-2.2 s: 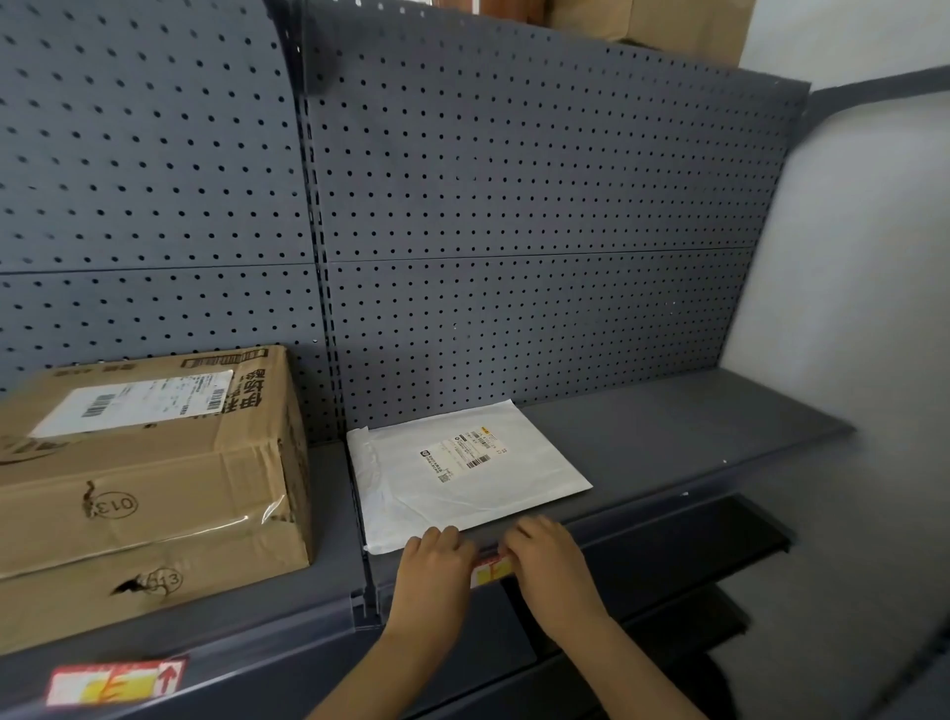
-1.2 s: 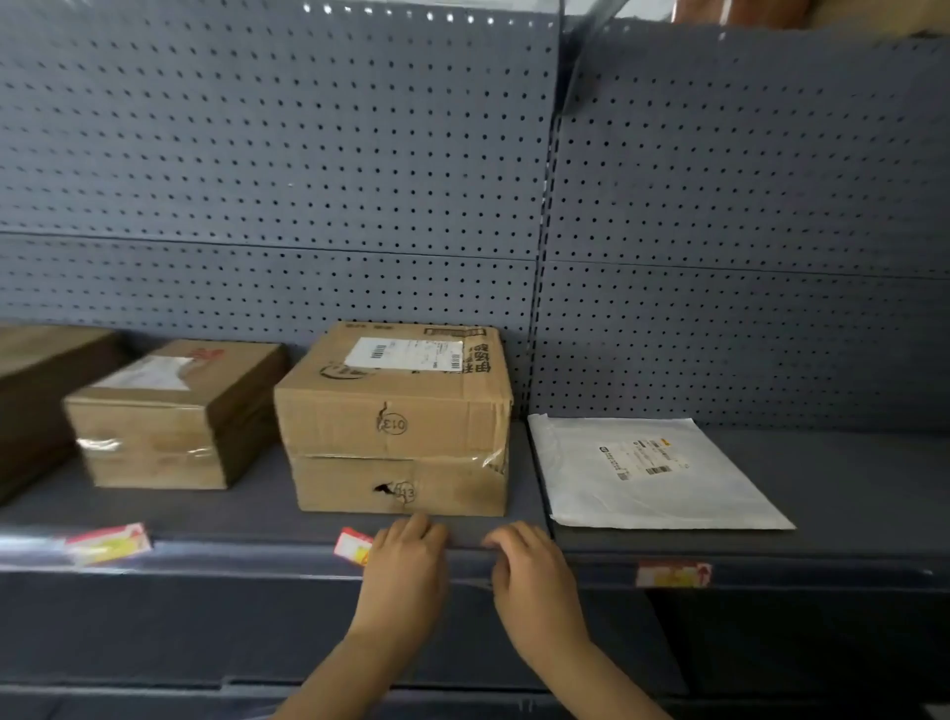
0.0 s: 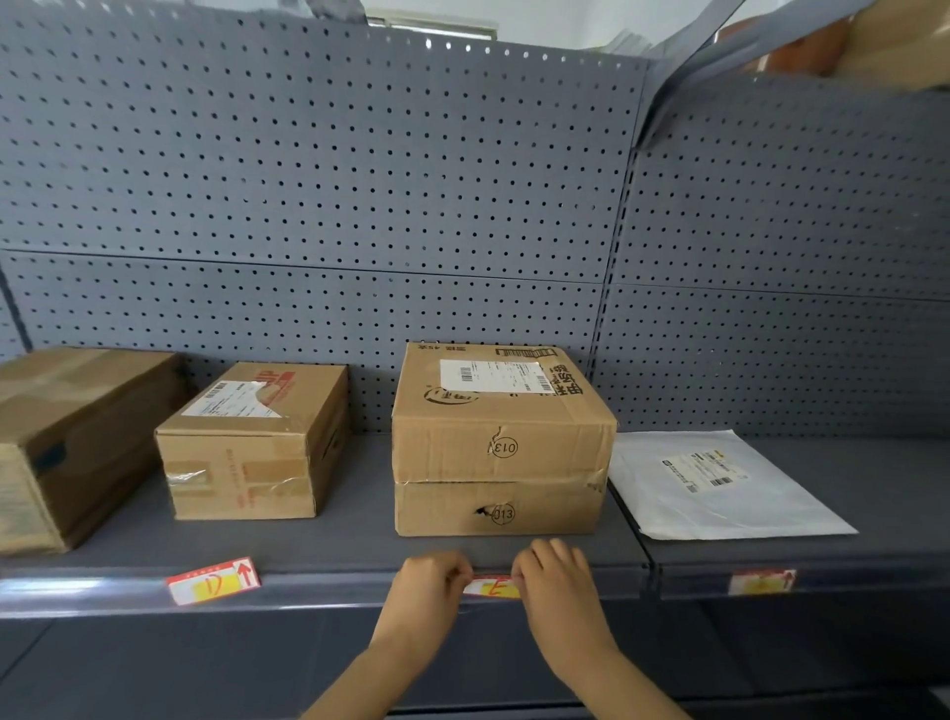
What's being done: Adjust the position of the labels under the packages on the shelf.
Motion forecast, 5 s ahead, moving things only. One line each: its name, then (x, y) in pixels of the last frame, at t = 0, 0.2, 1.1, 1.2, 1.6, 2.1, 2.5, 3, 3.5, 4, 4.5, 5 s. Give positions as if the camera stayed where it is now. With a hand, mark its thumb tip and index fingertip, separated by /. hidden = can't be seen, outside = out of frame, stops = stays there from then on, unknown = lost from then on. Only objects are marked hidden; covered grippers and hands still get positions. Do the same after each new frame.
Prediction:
red and yellow label E: (494, 588) (499, 587) (501, 588) (506, 588) (514, 589) stops
left hand: (459, 576)/(469, 583) (462, 570)/(471, 583) (460, 675)/(488, 618) (451, 667)/(475, 620) (318, 669)/(340, 621) (163, 654)/(168, 610) (164, 656)/(161, 617) (154, 655)/(178, 608) (131, 681)/(165, 627) (86, 713)/(96, 687) outside outside
right hand: (520, 572)/(512, 571) (548, 627)/(527, 600) (516, 691)/(501, 642) outside/(491, 682) (382, 684)/(375, 656) (229, 566)/(227, 549) (225, 573)/(219, 580) (238, 625)/(222, 608) (198, 689)/(196, 616) (143, 702)/(124, 671) outside outside

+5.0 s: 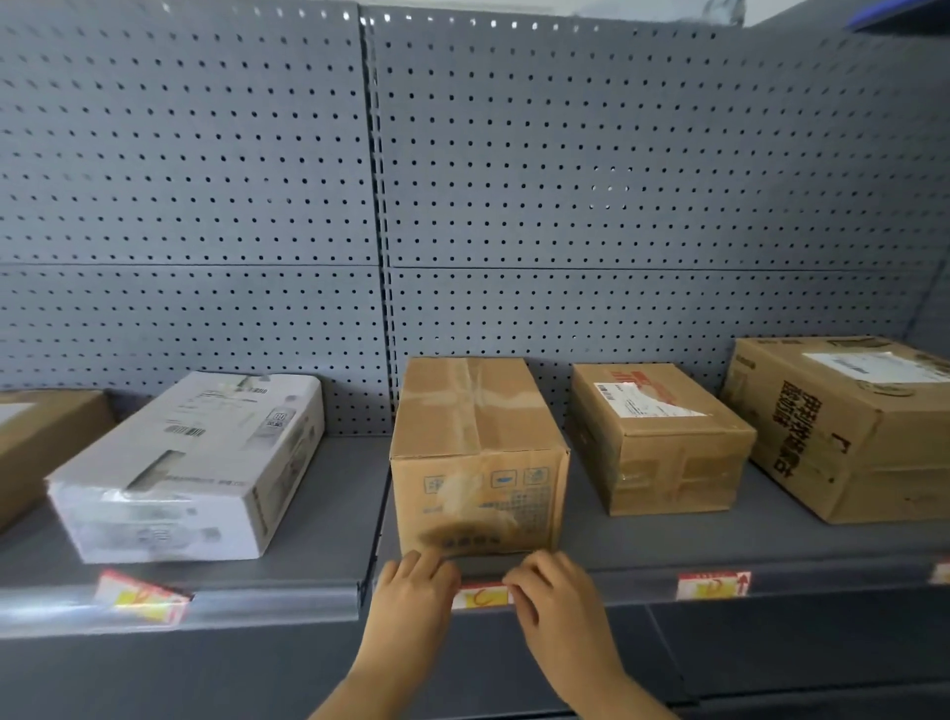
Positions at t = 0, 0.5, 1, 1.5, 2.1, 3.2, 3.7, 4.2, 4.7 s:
red and yellow label C: (482, 595) (484, 600) (480, 600) (483, 599) (461, 601) (485, 599) stops
red and yellow label B: (142, 598) (142, 598) (142, 598) (142, 598) (142, 598) (142, 598) (154, 602) (149, 611) (158, 616)
left hand: (436, 644)/(448, 618) (440, 644)/(456, 624) (445, 681)/(464, 639) outside/(336, 694) (365, 635)/(377, 621) (267, 591)/(266, 592) (83, 598)/(86, 598) (84, 591)/(93, 597) (66, 669)/(74, 643)
right hand: (510, 607)/(505, 597) (513, 620)/(501, 600) (516, 634)/(494, 598) (447, 657)/(423, 662) (469, 626)/(458, 607) (282, 576)/(290, 582) (146, 619)/(142, 604) (161, 604)/(145, 611) (156, 612)/(151, 609)

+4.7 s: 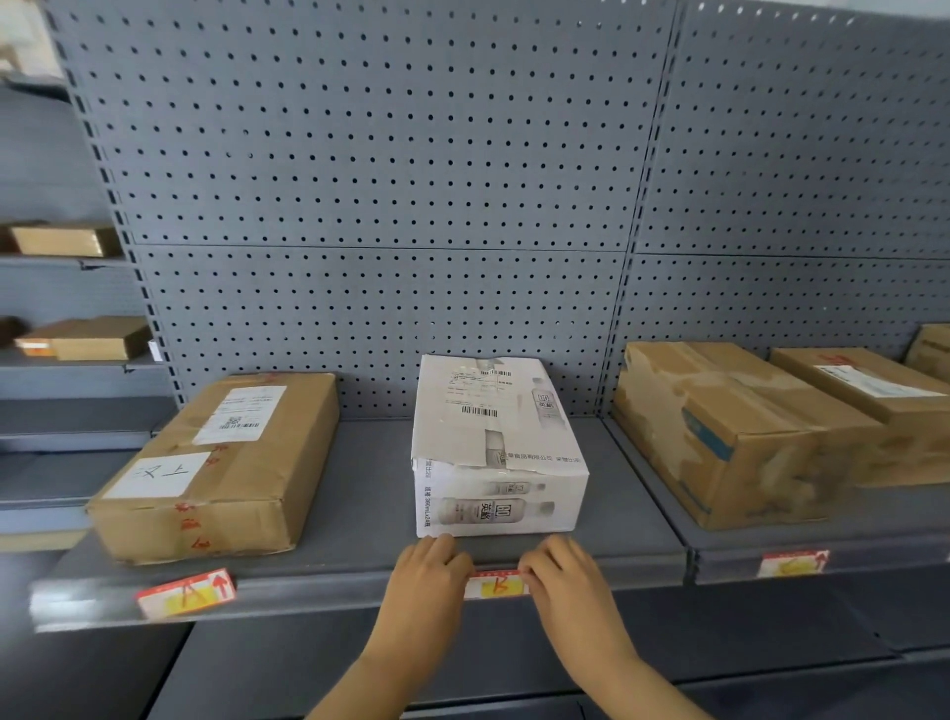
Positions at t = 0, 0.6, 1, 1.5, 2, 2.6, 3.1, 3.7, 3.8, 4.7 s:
red and yellow label A: (187, 594) (187, 594) (187, 594) (180, 596) (193, 601) (201, 604) (214, 601) (207, 604) (203, 604) (199, 605)
left hand: (450, 634)/(466, 609) (426, 689)/(460, 611) (281, 618)/(299, 606) (123, 666)/(114, 632) (142, 583)/(156, 580) (129, 658)/(135, 629) (136, 686)/(166, 646) (149, 667)/(163, 621) (137, 660)/(152, 623) (127, 667)/(144, 637)
right hand: (522, 580)/(518, 577) (526, 615)/(512, 622) (386, 627)/(356, 613) (192, 586)/(186, 562) (208, 579)/(209, 581) (219, 587)/(212, 577) (235, 642)/(214, 607) (216, 591)/(213, 582) (213, 583)/(212, 580) (231, 604)/(208, 583)

